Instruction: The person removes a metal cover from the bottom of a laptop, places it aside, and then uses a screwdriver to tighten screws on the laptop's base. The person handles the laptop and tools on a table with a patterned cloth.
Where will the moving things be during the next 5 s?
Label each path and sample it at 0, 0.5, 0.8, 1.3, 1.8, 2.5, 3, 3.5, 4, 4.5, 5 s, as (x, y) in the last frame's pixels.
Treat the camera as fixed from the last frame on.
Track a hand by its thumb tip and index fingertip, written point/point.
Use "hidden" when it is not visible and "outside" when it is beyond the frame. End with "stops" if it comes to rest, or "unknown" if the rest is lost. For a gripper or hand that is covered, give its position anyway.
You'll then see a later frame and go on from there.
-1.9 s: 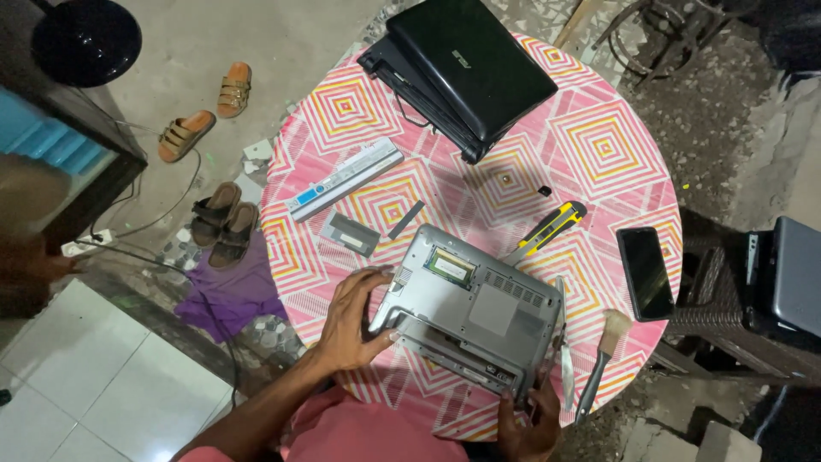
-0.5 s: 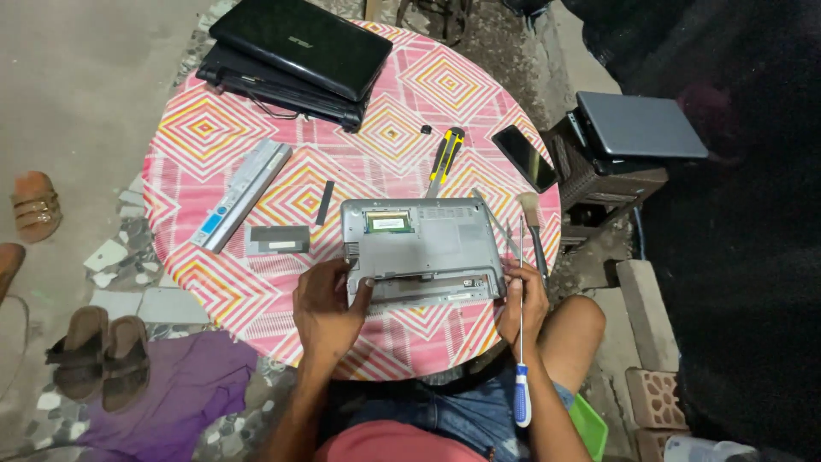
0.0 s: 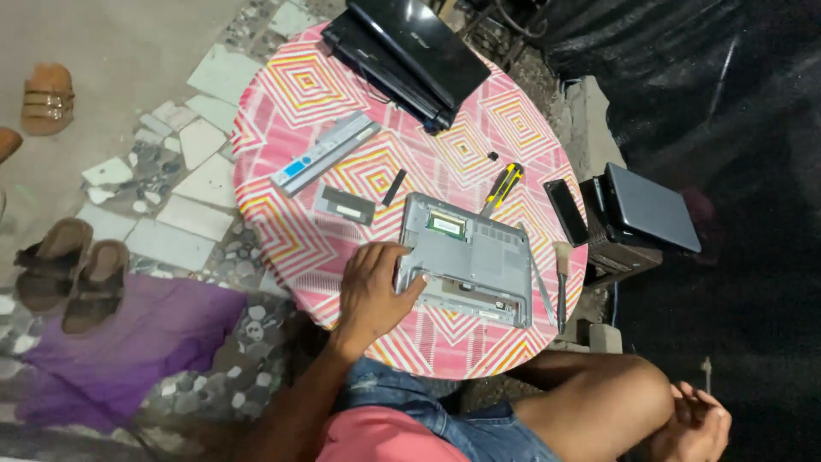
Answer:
silver laptop: (467, 261) (473, 267) (482, 260) (479, 274) (469, 265) (489, 261) (495, 264) (482, 282) (494, 271) (487, 279) (488, 257)
long screwdriver with blue and white handle: (707, 388) (584, 371) (600, 401) (680, 262) (618, 291) (596, 310) (588, 325) (585, 307) (596, 279) (593, 304) (597, 286)
left hand: (422, 278)/(406, 256) (421, 283)/(404, 261) (419, 284)/(409, 263) (470, 207)/(454, 200) (460, 208)/(443, 201) (466, 204)/(442, 205) (498, 205)/(461, 207) (456, 190)/(448, 207) (462, 215)/(464, 215) (462, 227)/(454, 231) (453, 208)/(453, 207)
right hand: (714, 401)/(696, 394) (581, 365)/(573, 371) (576, 398)/(573, 410) (644, 229)/(603, 249) (574, 251)/(556, 258) (560, 255)/(578, 263) (545, 268)/(564, 273) (544, 283)/(572, 286) (560, 276)/(590, 287) (552, 284)/(556, 255) (571, 301)/(574, 283)

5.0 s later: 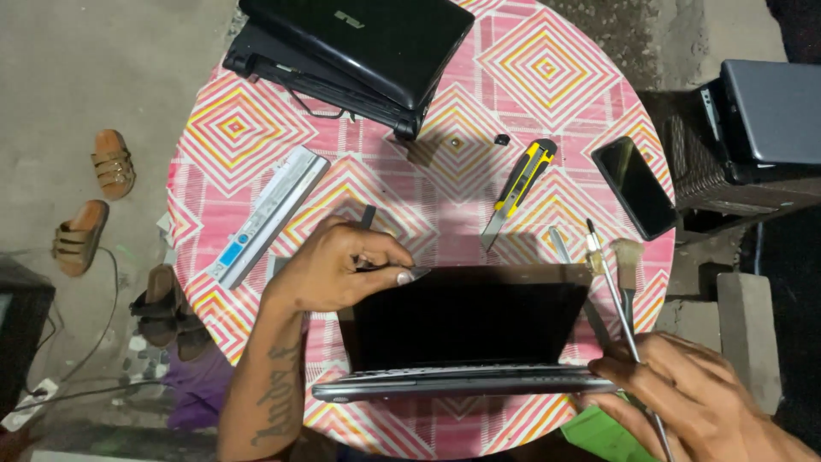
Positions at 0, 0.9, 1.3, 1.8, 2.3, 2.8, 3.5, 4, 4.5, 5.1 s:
silver laptop: (464, 340) (496, 336) (495, 336) (483, 336) (483, 339) (479, 334) (487, 325) stops
long screwdriver with blue and white handle: (641, 379) (633, 343) (612, 340) (589, 346) (604, 363) (573, 378) (582, 383) (568, 371) (581, 352) (576, 350)
yellow and black utility knife: (518, 193) (518, 193) (518, 193) (518, 193) (518, 193) (518, 193) (519, 152) (512, 149) (506, 145) (506, 145)
left hand: (407, 277)/(410, 271) (428, 257)/(434, 246) (398, 201)/(394, 190) (423, 226)/(415, 218) (440, 238)/(425, 243) (443, 237)/(437, 227) (509, 197)/(494, 180) (461, 226)/(459, 221) (458, 222)/(443, 231) (468, 221)/(464, 230)
right hand: (597, 402)/(601, 373) (595, 334)/(589, 288) (579, 324)/(570, 281) (570, 339)/(565, 297) (576, 390)/(597, 342) (547, 420)/(571, 363) (556, 402)/(561, 350) (546, 403)/(558, 358) (552, 375)/(573, 337) (545, 377)/(558, 335)

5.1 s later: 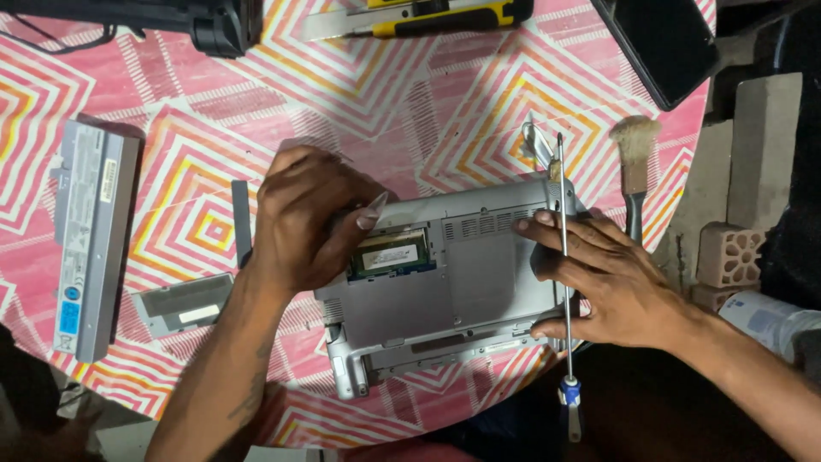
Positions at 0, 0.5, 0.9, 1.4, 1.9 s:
long screwdriver with blue and white handle: (567, 298) (597, 362) outside hidden hidden
left hand: (370, 209)/(378, 202) (428, 234)/(418, 203) unknown
right hand: (531, 337)/(544, 280) (557, 347)/(554, 287) unknown

